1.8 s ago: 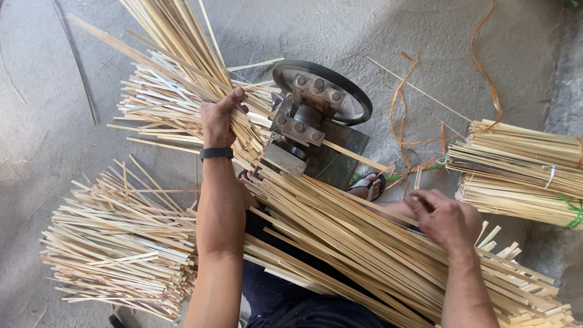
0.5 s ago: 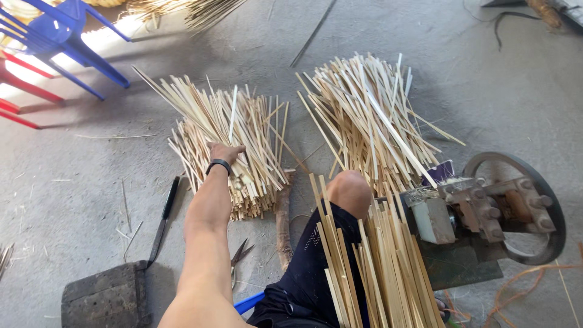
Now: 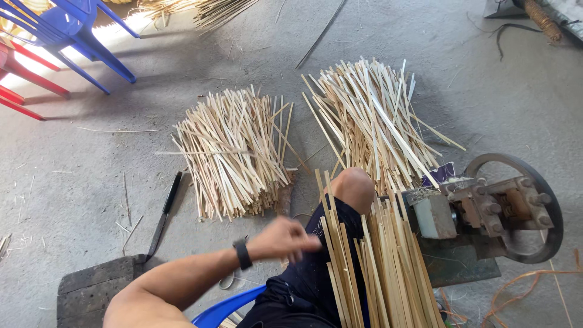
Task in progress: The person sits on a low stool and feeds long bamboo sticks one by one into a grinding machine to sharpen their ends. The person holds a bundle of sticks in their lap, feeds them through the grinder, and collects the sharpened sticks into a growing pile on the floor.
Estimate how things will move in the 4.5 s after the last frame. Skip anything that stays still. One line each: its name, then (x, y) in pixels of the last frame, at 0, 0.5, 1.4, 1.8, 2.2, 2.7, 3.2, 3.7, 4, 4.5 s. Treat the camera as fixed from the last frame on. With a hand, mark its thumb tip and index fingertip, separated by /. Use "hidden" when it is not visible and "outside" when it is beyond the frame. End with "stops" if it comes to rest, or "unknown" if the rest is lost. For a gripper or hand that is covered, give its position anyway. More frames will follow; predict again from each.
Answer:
large bundle of flat bamboo sticks: (383, 273) (400, 301) outside outside outside outside outside outside outside outside
left hand: (312, 243)/(301, 248) (394, 313)/(389, 305) outside outside outside outside outside outside outside (432, 299)/(426, 309)
right hand: (365, 247)/(371, 230) outside/(440, 322) outside outside outside outside outside outside outside (421, 326)/(443, 318)

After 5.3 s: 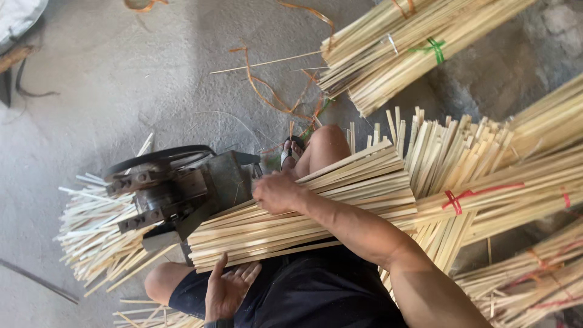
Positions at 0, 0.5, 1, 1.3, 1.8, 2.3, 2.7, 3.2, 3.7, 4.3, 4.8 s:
large bundle of flat bamboo sticks: (305, 210) (312, 197) stops
fanned bunch of thin bamboo strips: hidden hidden hidden hidden hidden hidden hidden (110, 193) (77, 207) (99, 195) (106, 193)
flat bamboo stick: hidden (288, 168) (326, 128) (242, 159) (49, 218) (64, 222) (96, 192) hidden hidden hidden hidden
flat bamboo stick: hidden hidden hidden hidden hidden (336, 133) (298, 144) (48, 210) hidden hidden hidden
flat bamboo stick: hidden hidden hidden hidden hidden hidden hidden hidden hidden (324, 136) (152, 181)
left hand: (222, 254)/(245, 256) (171, 253)/(175, 242) (142, 215)/(145, 209) (131, 205)/(136, 198) (116, 195)/(119, 186) (77, 220)/(81, 207) (127, 193)/(134, 191) (119, 186)/(129, 181) (83, 209)/(94, 195) (114, 193)/(126, 196) (119, 184)/(140, 183)
right hand: (259, 206)/(263, 197) (260, 185)/(273, 182) (276, 142)/(283, 139) (261, 158)/(265, 150) (299, 166)/(299, 160) (328, 141)/(329, 133) (290, 149)/(291, 142) (307, 172)/(307, 166) (306, 174)/(305, 170) (324, 140)/(322, 133) (305, 160)/(301, 146)

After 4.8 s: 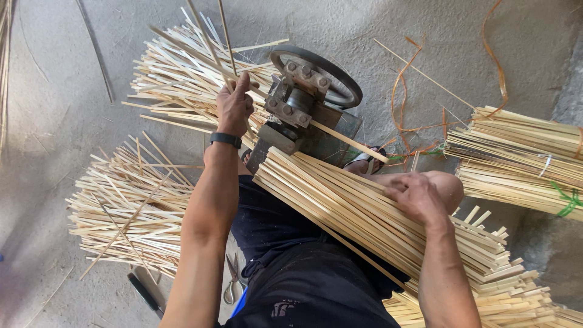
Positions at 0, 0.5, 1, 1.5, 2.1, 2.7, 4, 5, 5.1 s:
fanned bunch of thin bamboo strips: (226, 71) (190, 64) (224, 66) (186, 58) (193, 73) (220, 67) (211, 71) (190, 63) (191, 65)
flat bamboo stick: hidden (425, 183) (251, 90) (137, 37) hidden hidden hidden hidden hidden
flat bamboo stick: hidden hidden hidden hidden (446, 189) (225, 72) hidden hidden hidden
flat bamboo stick: hidden hidden hidden hidden hidden hidden hidden (418, 179) (399, 173)
left hand: (243, 74)/(253, 87) (199, 67)/(214, 69) (237, 69)/(246, 80) (196, 60)/(209, 60) (213, 76)/(217, 85) (241, 72)/(248, 82) (233, 77)/(235, 74) (201, 64)/(212, 67) (204, 66)/(212, 72)
right hand: (389, 188)/(395, 174) (419, 177)/(420, 174) (386, 197)/(390, 192) (389, 200)/(395, 195) (444, 190)/(447, 184) (387, 200)/(389, 198) (423, 184)/(425, 183) (408, 176)/(410, 171) (400, 175)/(403, 168)

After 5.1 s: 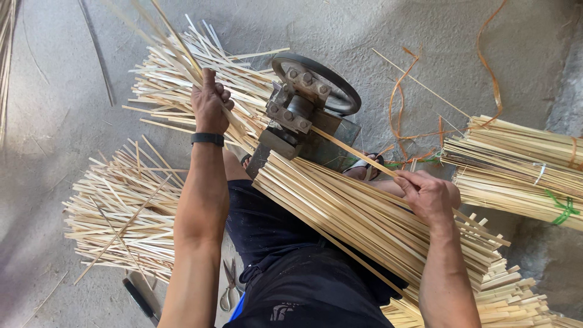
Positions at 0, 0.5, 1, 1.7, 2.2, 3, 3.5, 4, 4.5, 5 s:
fanned bunch of thin bamboo strips: (193, 68) (219, 67) (190, 63) (230, 70) (218, 67) (228, 67) (205, 61) (211, 68) (216, 62) (202, 62)
flat bamboo stick: (396, 177) (170, 45) hidden hidden hidden hidden hidden hidden hidden hidden
flat bamboo stick: hidden hidden (445, 203) (360, 154) (164, 45) hidden hidden hidden hidden hidden
flat bamboo stick: hidden hidden hidden hidden (418, 200) (312, 127) (130, 40) hidden hidden hidden
flat bamboo stick: hidden hidden hidden hidden hidden hidden (435, 188) (359, 153) (147, 42) hidden
left hand: (205, 70)/(214, 76) (234, 75)/(238, 81) (205, 71)/(215, 75) (253, 81)/(253, 85) (233, 74)/(238, 82) (247, 79)/(248, 85) (217, 70)/(223, 76) (235, 78)/(229, 83) (228, 72)/(232, 77) (215, 74)/(219, 83)
right hand: (397, 179)/(400, 172) (394, 200)/(396, 194) (431, 203)/(435, 197) (396, 183)/(405, 179) (418, 206)/(419, 201) (395, 193)/(405, 190) (443, 197)/(446, 189) (397, 193)/(405, 183) (397, 198)/(398, 192) (410, 200)/(409, 196)

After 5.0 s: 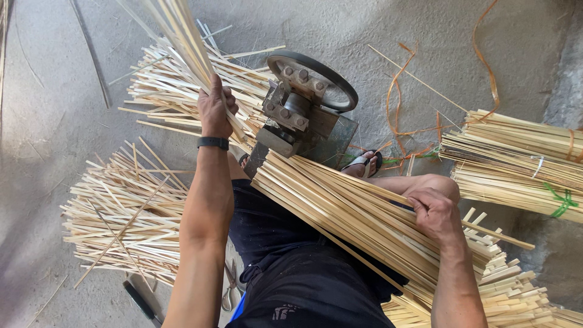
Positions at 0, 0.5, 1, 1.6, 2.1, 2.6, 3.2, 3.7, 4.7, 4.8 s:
fanned bunch of thin bamboo strips: (200, 64) (214, 73) (221, 73) (227, 70) (192, 65) (218, 68) (195, 68) (223, 71) (196, 66) (204, 69)
flat bamboo stick: (414, 202) (432, 199) (423, 187) (196, 66) hidden hidden hidden hidden hidden hidden
flat bamboo stick: hidden (432, 203) (428, 194) (430, 199) (376, 160) (170, 48) hidden hidden hidden hidden
flat bamboo stick: hidden hidden hidden hidden hidden hidden (417, 185) (363, 157) hidden hidden
flat bamboo stick: hidden hidden hidden hidden hidden hidden hidden hidden (400, 177) (367, 157)
left hand: (213, 75)/(217, 85) (236, 86)/(236, 90) (242, 90)/(240, 93) (242, 79)/(244, 87) (207, 73)/(211, 81) (232, 78)/(235, 83) (211, 77)/(216, 82) (247, 87)/(246, 86) (218, 78)/(217, 85) (229, 81)/(226, 83)
right hand: (410, 199)/(409, 195) (439, 204)/(444, 204) (420, 184)/(422, 186) (422, 200)/(425, 195) (377, 174)/(386, 161) (384, 203)/(387, 198) (414, 190)/(416, 181) (393, 187)/(405, 178) (393, 182)/(397, 171) (394, 182)/(401, 170)

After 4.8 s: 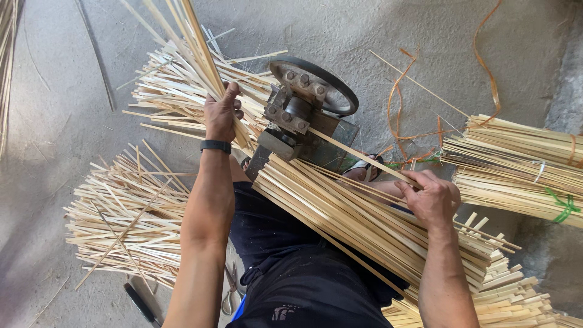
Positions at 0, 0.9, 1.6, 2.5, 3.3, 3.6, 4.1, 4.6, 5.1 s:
fanned bunch of thin bamboo strips: (208, 71) (198, 68) (217, 67) (225, 73) (195, 68) (207, 69) (214, 72) (219, 68) (200, 65)
flat bamboo stick: hidden (416, 186) (160, 45) hidden hidden hidden hidden hidden hidden
flat bamboo stick: hidden hidden (416, 204) (226, 77) hidden hidden hidden hidden hidden
flat bamboo stick: hidden hidden hidden hidden (429, 201) (421, 204) (421, 194) (352, 150) (160, 47)
left hand: (233, 83)/(229, 85) (217, 78)/(220, 85) (234, 79)/(234, 83) (244, 83)/(244, 85) (210, 78)/(213, 85) (227, 79)/(227, 86) (240, 87)/(233, 83) (245, 83)/(240, 82) (223, 75)/(224, 76)
right hand: (395, 184)/(403, 172) (405, 185)/(410, 178) (412, 205)/(412, 199) (385, 207)/(386, 205) (425, 203)/(426, 197) (419, 210)/(423, 202) (431, 203)/(433, 198) (399, 196)/(410, 184) (423, 189)/(422, 183)

